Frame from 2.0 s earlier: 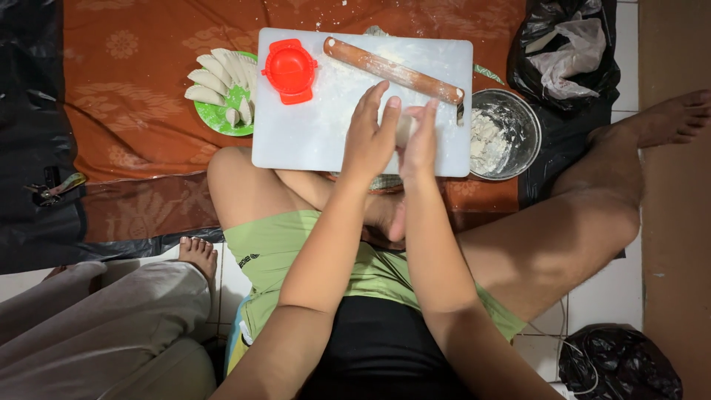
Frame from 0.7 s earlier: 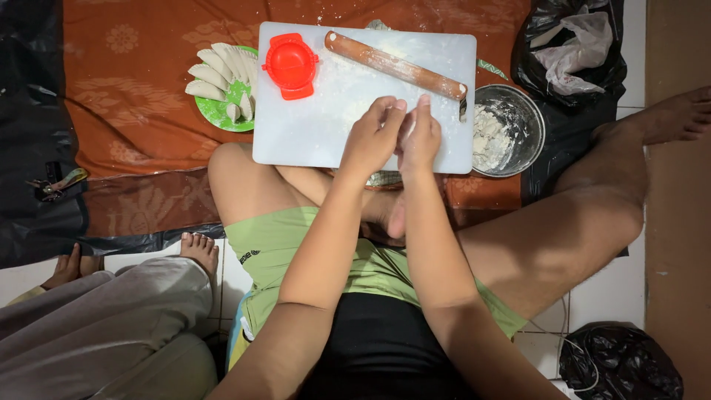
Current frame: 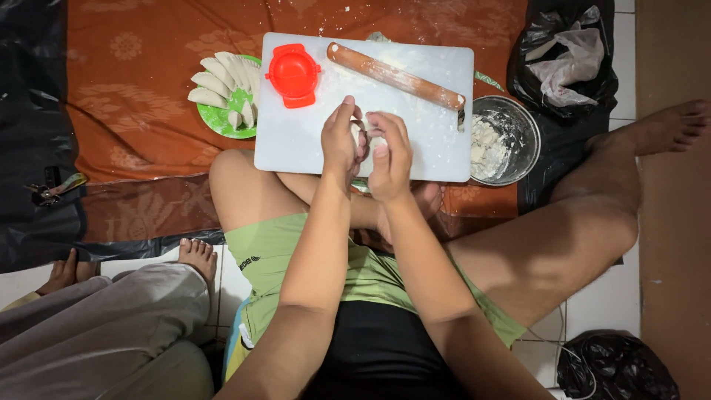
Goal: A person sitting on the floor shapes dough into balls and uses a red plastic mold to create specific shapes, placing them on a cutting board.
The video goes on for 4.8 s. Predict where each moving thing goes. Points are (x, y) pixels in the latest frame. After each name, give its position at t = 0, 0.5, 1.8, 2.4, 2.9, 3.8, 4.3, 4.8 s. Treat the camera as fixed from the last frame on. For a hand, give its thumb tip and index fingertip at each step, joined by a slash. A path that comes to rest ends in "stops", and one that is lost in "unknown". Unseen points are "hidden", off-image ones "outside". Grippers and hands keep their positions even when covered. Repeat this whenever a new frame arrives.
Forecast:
small white dough ball: (359, 136) (406, 137) (405, 137) (346, 117) (352, 132) (341, 127) (372, 129) (403, 131)
left hand: (344, 98)/(357, 116) (384, 97)/(382, 104) (387, 94)/(387, 105) (349, 105)/(352, 101) (339, 99)/(358, 128) (348, 102)/(364, 123) (379, 98)/(375, 99) (398, 106)/(393, 94)
right hand: (380, 145)/(366, 116) (395, 117)/(391, 140) (399, 120)/(389, 137) (394, 112)/(385, 99) (389, 120)/(375, 114) (407, 109)/(390, 103) (402, 114)/(392, 112) (422, 106)/(412, 105)

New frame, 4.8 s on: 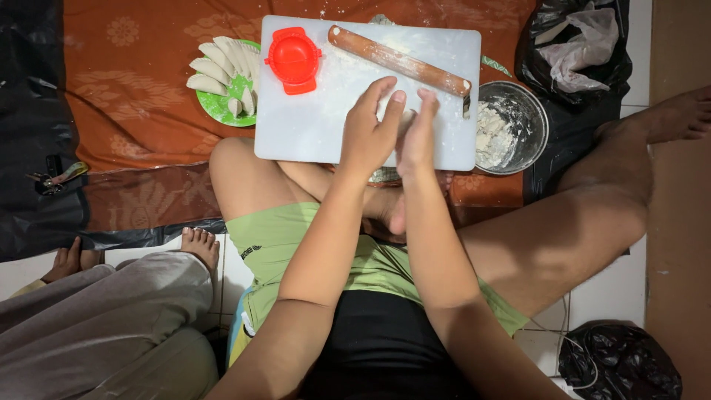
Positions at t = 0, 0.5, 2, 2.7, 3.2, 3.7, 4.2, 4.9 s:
small white dough ball: (405, 119) (354, 117) hidden (409, 116) (349, 109) (375, 113) (400, 116) (416, 118)
left hand: (401, 93)/(395, 79) (338, 83)/(351, 101) (352, 82)/(359, 98) (382, 89)/(377, 88) (340, 85)/(346, 94) (379, 88)/(380, 90) (388, 90)/(393, 82) (371, 75)/(379, 90)
right hand: (426, 92)/(415, 91) (432, 102)/(392, 87) (404, 129)/(386, 82) (395, 103)/(403, 109) (420, 97)/(389, 84) (397, 107)/(379, 117) (441, 92)/(422, 87) (400, 112)/(374, 104)

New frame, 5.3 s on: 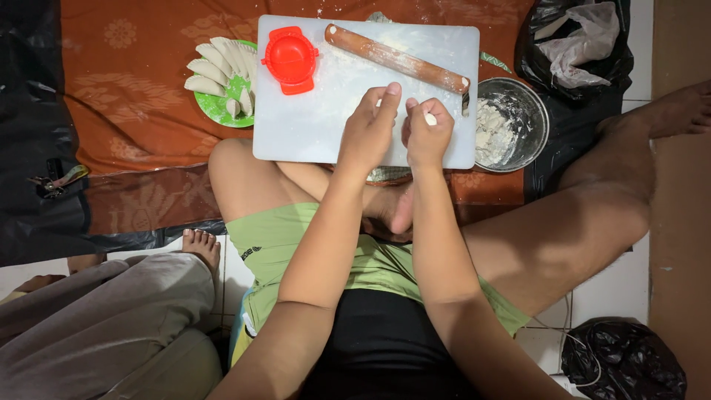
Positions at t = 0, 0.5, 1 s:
small white dough ball: (429, 119) (342, 110) (381, 131)
left hand: (394, 85)/(394, 94) (352, 91)/(349, 90) (365, 79)/(379, 95)
right hand: (413, 99)/(417, 119) (404, 102)/(378, 75) (399, 125)/(373, 99)

